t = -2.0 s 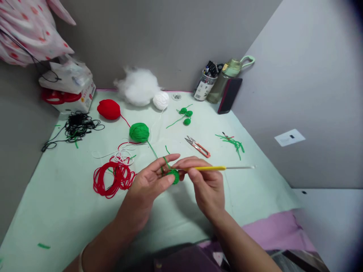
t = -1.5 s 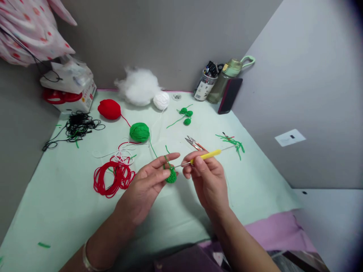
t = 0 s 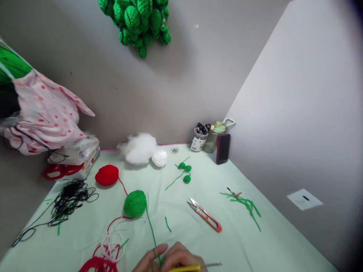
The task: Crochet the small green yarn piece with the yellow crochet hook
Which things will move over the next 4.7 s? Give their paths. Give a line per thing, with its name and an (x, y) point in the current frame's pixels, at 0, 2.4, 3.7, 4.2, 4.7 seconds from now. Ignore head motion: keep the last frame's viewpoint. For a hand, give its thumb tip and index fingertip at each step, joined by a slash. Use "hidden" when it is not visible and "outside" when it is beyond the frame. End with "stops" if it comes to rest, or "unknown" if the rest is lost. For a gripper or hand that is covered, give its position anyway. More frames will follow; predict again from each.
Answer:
yellow crochet hook: hidden hidden (224, 248) (225, 256) (220, 263)
small green crochet piece: hidden outside (216, 271) outside outside
green yarn ball: (135, 204) (135, 204) (127, 225) (135, 227) (136, 209)

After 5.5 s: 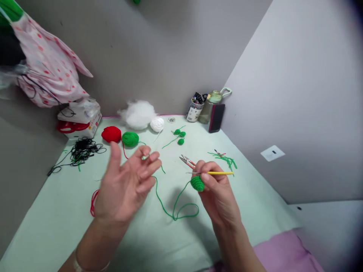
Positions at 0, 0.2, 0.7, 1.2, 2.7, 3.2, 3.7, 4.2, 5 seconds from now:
yellow crochet hook: (213, 173) (205, 175) (203, 172) (201, 180) (203, 199) (192, 210) (205, 174) (208, 175) (209, 201)
small green crochet piece: (197, 184) (190, 187) (187, 181) (176, 181) (173, 184) (175, 185) (176, 185) (173, 186) (171, 184)
left hand: (122, 137)/(146, 161) (135, 140)/(145, 169) (94, 135)/(142, 162) (176, 175)/(174, 160) (176, 178)/(175, 165) (177, 177)/(175, 163) (178, 182)/(177, 168) (174, 184)/(174, 169) (172, 187)/(174, 173)
right hand: (200, 174)/(204, 176) (193, 177)/(195, 179) (191, 172)/(194, 175) (183, 177)/(178, 175) (185, 184)/(176, 183) (181, 186)/(173, 179) (191, 173)/(185, 176) (196, 175)/(186, 181) (189, 193)/(179, 194)

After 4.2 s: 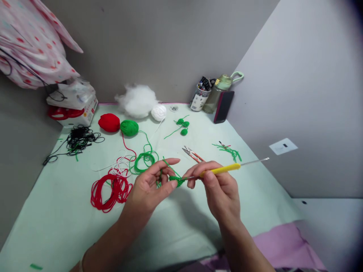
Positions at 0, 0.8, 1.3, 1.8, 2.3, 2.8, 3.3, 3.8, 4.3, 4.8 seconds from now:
yellow crochet hook: (219, 170) (220, 200) (216, 167) (207, 171) (214, 166) (216, 173) (217, 200) (218, 176) (209, 178) (209, 174)
small green crochet piece: (177, 181) (175, 179) (181, 182) (174, 191) (179, 181) (174, 182) (174, 181) (171, 183) (175, 184) (175, 183)
left hand: (178, 178)/(178, 162) (176, 181)/(178, 166) (185, 182)/(181, 162) (178, 186)/(183, 161) (179, 178)/(176, 159) (175, 179)/(172, 162) (177, 182)/(172, 162) (172, 178)/(170, 157) (176, 179)/(178, 165) (176, 180)/(171, 156)
right hand: (205, 169)/(192, 176) (195, 189)/(185, 191) (202, 166)/(193, 172) (191, 172)/(181, 178) (204, 163)/(195, 171) (200, 172)/(189, 178) (187, 190)/(176, 189) (200, 175)/(190, 179) (191, 174)/(182, 176) (194, 173)/(185, 175)

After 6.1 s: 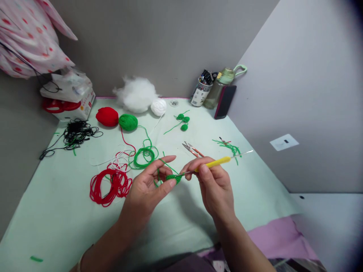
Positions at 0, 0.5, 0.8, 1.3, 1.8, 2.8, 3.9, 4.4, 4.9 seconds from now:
yellow crochet hook: (213, 164) (191, 217) (223, 174) (211, 164) (209, 169) (210, 169) (208, 161) (190, 211) (206, 173)
left hand: (176, 176)/(173, 159) (179, 179)/(170, 156) (176, 174)/(176, 157) (178, 182)/(181, 160) (177, 173)/(176, 159) (174, 172)/(171, 153) (177, 174)/(174, 160) (180, 177)/(173, 156) (178, 175)/(176, 158)
right hand: (201, 164)/(189, 172) (179, 189)/(166, 187) (201, 172)/(190, 174) (200, 164)/(191, 173) (193, 168)/(186, 171) (193, 169)/(182, 172) (198, 161)/(188, 171) (178, 187)/(167, 182) (188, 171)/(179, 173)

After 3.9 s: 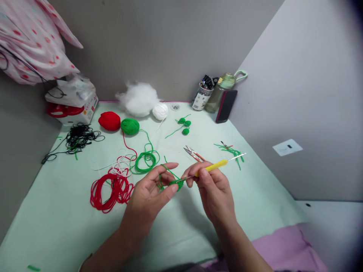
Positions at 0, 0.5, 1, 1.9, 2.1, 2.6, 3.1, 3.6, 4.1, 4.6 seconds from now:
yellow crochet hook: (211, 168) (192, 221) (209, 181) (207, 175) (208, 168) (209, 179) (208, 171) (216, 184) (227, 188) (208, 209)
small green crochet piece: (177, 184) (178, 184) (178, 187) (179, 189) (175, 196) (180, 187) (176, 185) (172, 186) (174, 187) (175, 189)
left hand: (179, 181)/(176, 166) (182, 184)/(175, 161) (180, 182)/(178, 163) (179, 184)/(179, 162) (173, 190)/(184, 170) (182, 186)/(170, 156) (179, 186)/(169, 156) (172, 188)/(169, 162) (180, 185)/(176, 163) (178, 179)/(179, 166)
right hand: (200, 168)/(190, 177) (180, 194)/(168, 189) (191, 178)/(181, 180) (195, 175)/(187, 177) (200, 169)/(192, 177) (192, 179)/(184, 179) (197, 171)/(189, 177) (196, 182)/(184, 185) (201, 184)/(191, 183) (188, 189)/(177, 184)

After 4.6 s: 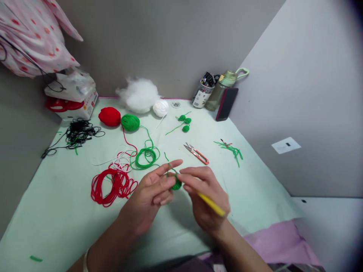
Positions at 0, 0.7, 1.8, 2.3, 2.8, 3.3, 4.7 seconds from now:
yellow crochet hook: (209, 202) (213, 165) (212, 180) (208, 176) (212, 166) (216, 172) (219, 169)
left hand: (179, 173)/(181, 161) (179, 181)/(177, 162) (182, 179)/(176, 159) (182, 179)/(181, 162) (180, 183)/(178, 163) stops
right hand: (189, 182)/(179, 178) (201, 166)/(191, 173) (188, 179)/(178, 177) (193, 173)/(185, 174) (200, 166)/(191, 173) (197, 173)/(186, 179) (203, 170)/(192, 175)

